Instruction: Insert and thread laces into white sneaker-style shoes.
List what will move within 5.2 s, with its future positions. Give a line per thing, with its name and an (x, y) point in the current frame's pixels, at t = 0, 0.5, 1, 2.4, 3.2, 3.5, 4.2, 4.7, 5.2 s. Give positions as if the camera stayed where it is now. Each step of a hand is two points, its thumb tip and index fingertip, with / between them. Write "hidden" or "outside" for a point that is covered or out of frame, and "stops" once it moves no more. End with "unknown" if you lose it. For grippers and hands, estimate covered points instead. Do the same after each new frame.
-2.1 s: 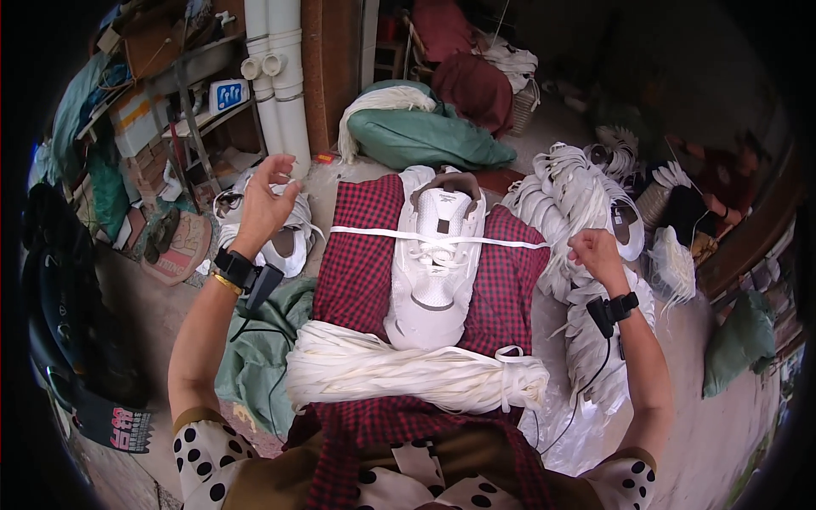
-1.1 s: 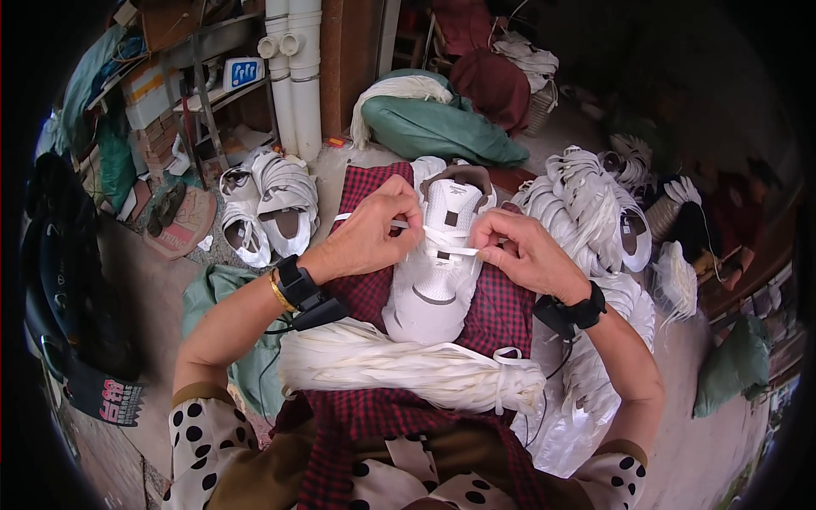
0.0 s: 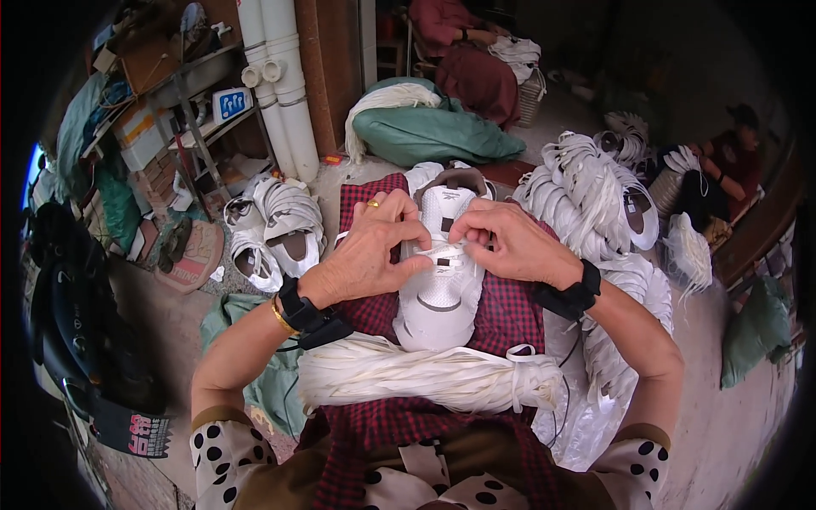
flat white shoelace: (442, 250) (441, 240) (427, 245) (444, 243) (448, 255) (449, 287) (444, 252) stops
left hand: (423, 260)/(415, 243) (408, 253)/(404, 234) (404, 215)/(409, 209) (401, 245)/(411, 221) (129, 217)/(132, 204) (78, 231)/(74, 212) (410, 228)/(408, 222) (411, 236)/(406, 231) (412, 239)/(430, 220)
right hand: (478, 247)/(460, 237) (474, 245)/(465, 236) (452, 240)/(456, 238) (494, 251)/(493, 227) (718, 250)/(718, 244) (765, 256)/(768, 242) (479, 235)/(478, 233) (471, 240)/(471, 230) (476, 241)/(464, 225)

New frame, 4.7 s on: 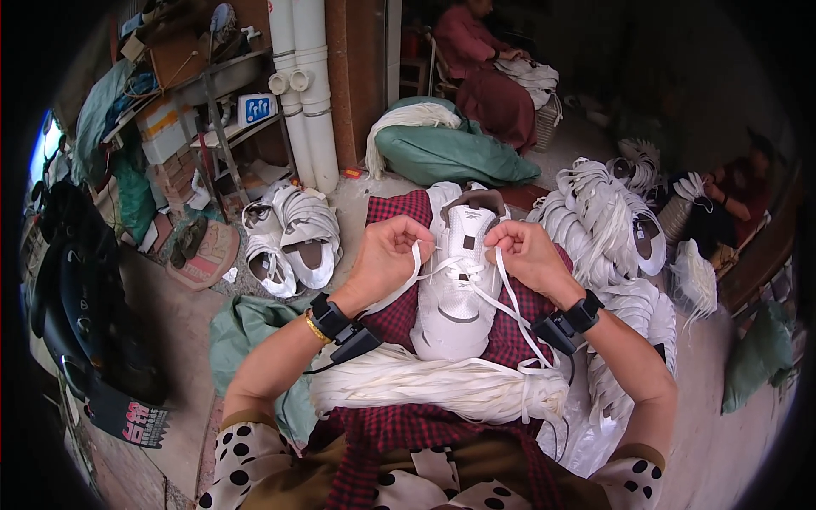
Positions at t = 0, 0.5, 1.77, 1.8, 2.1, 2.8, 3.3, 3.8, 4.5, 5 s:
flat white shoelace: (462, 265) (461, 268) (466, 266) (467, 267) (467, 268) (470, 254) stops
left hand: (433, 249)/(430, 244) (435, 252)/(453, 235) (495, 194)/(491, 212) (495, 202)/(490, 218) (495, 229)/(491, 230) (338, 187)/(334, 166) (426, 236)/(429, 224) (390, 200)/(383, 208) (447, 269)/(449, 231) (406, 221)/(398, 219)
right hand: (489, 257)/(490, 247) (494, 258)/(484, 242) (506, 191)/(496, 207) (505, 191)/(495, 206) (487, 206)/(476, 209) (607, 253)/(608, 259) (495, 267)/(488, 259) (510, 259)/(494, 241) (520, 218)/(527, 228) (539, 231)/(549, 244)

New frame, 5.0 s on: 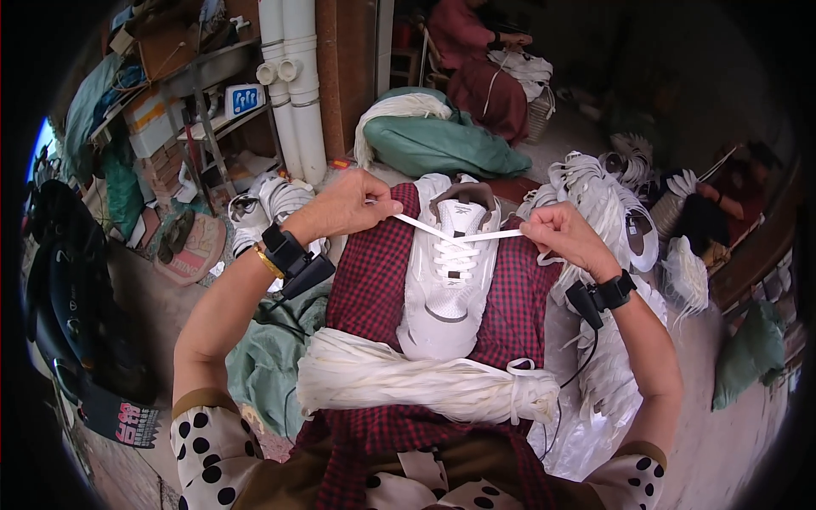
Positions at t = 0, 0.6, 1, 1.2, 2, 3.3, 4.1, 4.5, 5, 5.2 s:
flat white shoelace: (455, 249) (457, 249) (454, 254) (453, 255) (457, 251) (487, 248) (455, 254) (463, 254) stops
left hand: (393, 216)/(384, 214) (412, 238)/(420, 225) (435, 196)/(449, 185) (428, 203)/(438, 191) (405, 218)/(415, 203) (465, 253)/(469, 248) (167, 193)/(177, 185) (198, 240)/(204, 233) (249, 250)/(257, 246) (271, 245)/(283, 243)
right hand: (531, 228)/(541, 241) (506, 242)/(502, 228) (480, 243)/(473, 230) (467, 241)/(472, 233) (663, 237)/(667, 234) (722, 244)/(716, 239) (487, 236)/(489, 232) (484, 237)/(487, 240) (472, 245)/(482, 240) (470, 241)/(480, 236)

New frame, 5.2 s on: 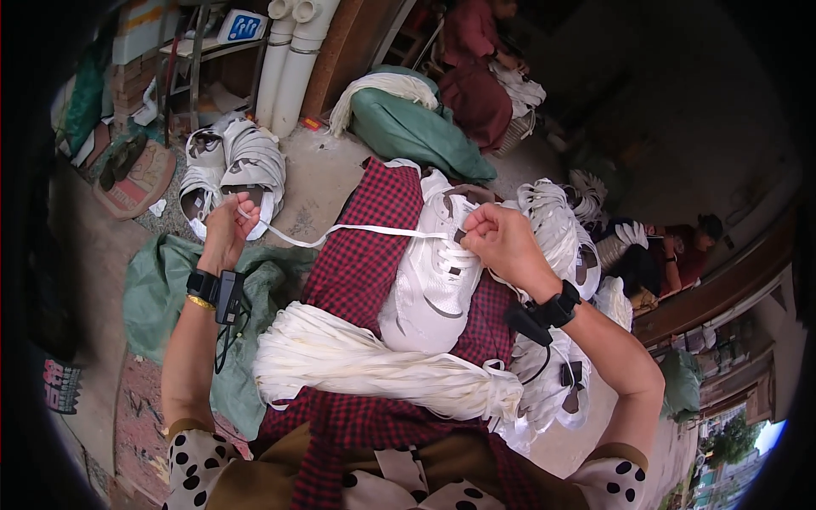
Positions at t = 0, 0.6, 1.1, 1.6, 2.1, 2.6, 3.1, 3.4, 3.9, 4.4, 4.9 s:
white sneaker upper: (436, 273) (434, 271) (432, 269) (435, 269) (436, 272) (448, 271) (456, 246) (442, 262) (446, 262) (437, 266) (439, 272)
flat white shoelace: (451, 247) (445, 246) (443, 245) (453, 249) (450, 258) (455, 251) (478, 253) (498, 261) (487, 259) (439, 251) (452, 257)
left hand: (230, 194)/(244, 195) (281, 196)/(295, 206) (310, 200)/(324, 214) (384, 204)/(385, 216) (444, 227)/(441, 221) (433, 216)/(426, 207) (445, 210)/(438, 217) (428, 204)/(429, 206) (439, 221)/(435, 216) (435, 227)/(435, 224) (448, 231)/(457, 225)
right hand: (464, 240)/(472, 238) (465, 226)/(471, 224) (461, 230)/(458, 213) (478, 238)/(485, 233) (470, 241)/(469, 239) (458, 230)/(455, 222) (437, 332)/(437, 321) outside (314, 469)/(291, 470) (487, 225)/(480, 218) (479, 234)/(470, 222)

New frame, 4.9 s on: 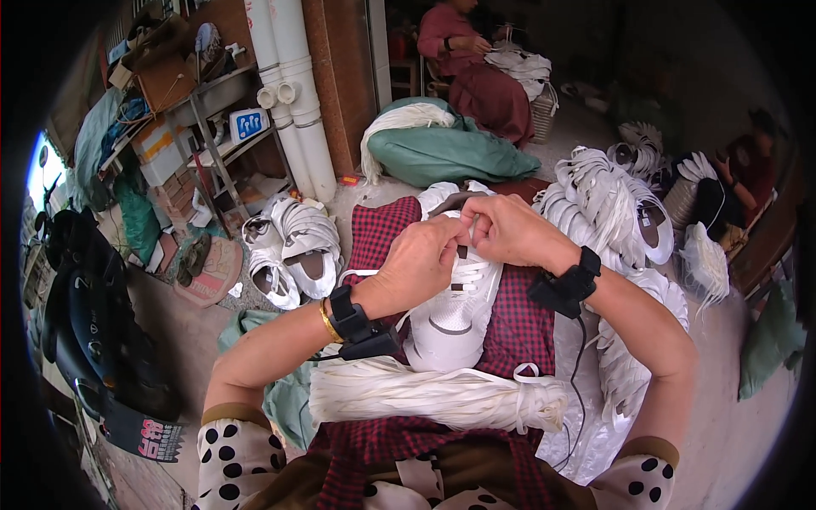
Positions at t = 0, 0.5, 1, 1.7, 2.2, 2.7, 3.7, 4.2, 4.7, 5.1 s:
white sneaker upper: (454, 287) (450, 287) (445, 289) (446, 286) (439, 288) (436, 288) (449, 285) stops
flat white shoelace: (463, 269) (465, 271) (461, 269) (459, 267) (458, 267) (486, 257) (460, 263) (458, 260) (448, 258) (457, 260)
left hand: (450, 245)/(457, 237) (449, 246)/(457, 230) (449, 244)/(455, 230) (431, 245)/(428, 244) (431, 241)/(428, 242) (442, 229)/(440, 230) (442, 274)/(415, 262) (368, 225)/(366, 234) (386, 231)/(377, 216) (393, 237)/(393, 218)
right hand: (485, 238)/(474, 228) (481, 246)/(475, 233) (481, 242)/(474, 229) (483, 238)/(476, 229) (479, 245)/(475, 236) (701, 244)/(700, 239) (490, 240)/(503, 266) (497, 240)/(503, 252) outside/(443, 497) (395, 447)/(394, 442)

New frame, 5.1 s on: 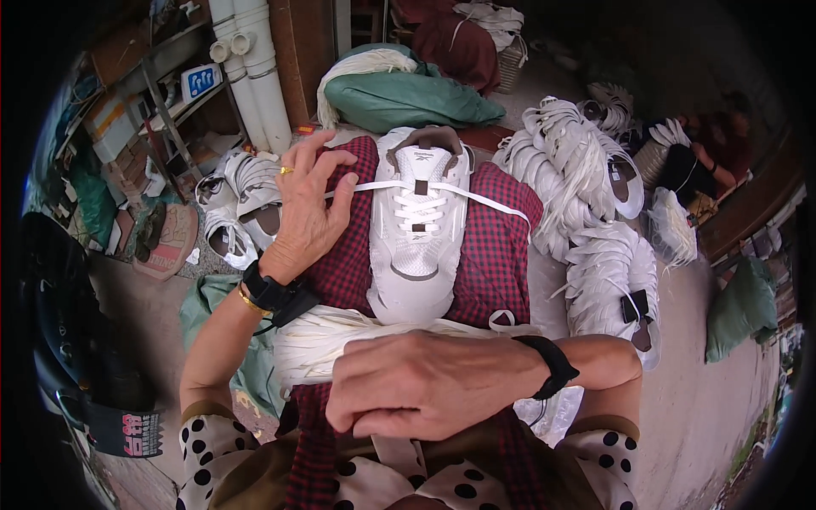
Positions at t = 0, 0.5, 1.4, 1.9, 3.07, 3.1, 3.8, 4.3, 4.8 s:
white sneaker upper: (418, 229) (412, 233) (416, 228) (413, 229) (417, 232) (418, 230) (429, 239) (422, 247) (406, 292)
flat white shoelace: (420, 200) (421, 204) (421, 204) (416, 205) (425, 204) (426, 202) (440, 174) (440, 177) (461, 166)
left hand: (349, 178)/(348, 157) (396, 182)/(404, 164) (390, 197)/(394, 178) (401, 176)/(400, 171) (405, 174)/(409, 164) (409, 178)/(411, 166) (428, 194)/(429, 171) (427, 200)/(425, 190) (618, 82)/(592, 105)
right hand: (369, 417)/(366, 412) (470, 199)/(444, 176) (458, 178)/(448, 171) (443, 213)/(439, 205) (452, 189)/(458, 177) (453, 189)/(458, 179) (453, 181)/(454, 189) (454, 185)/(453, 189) (441, 168)/(443, 164)

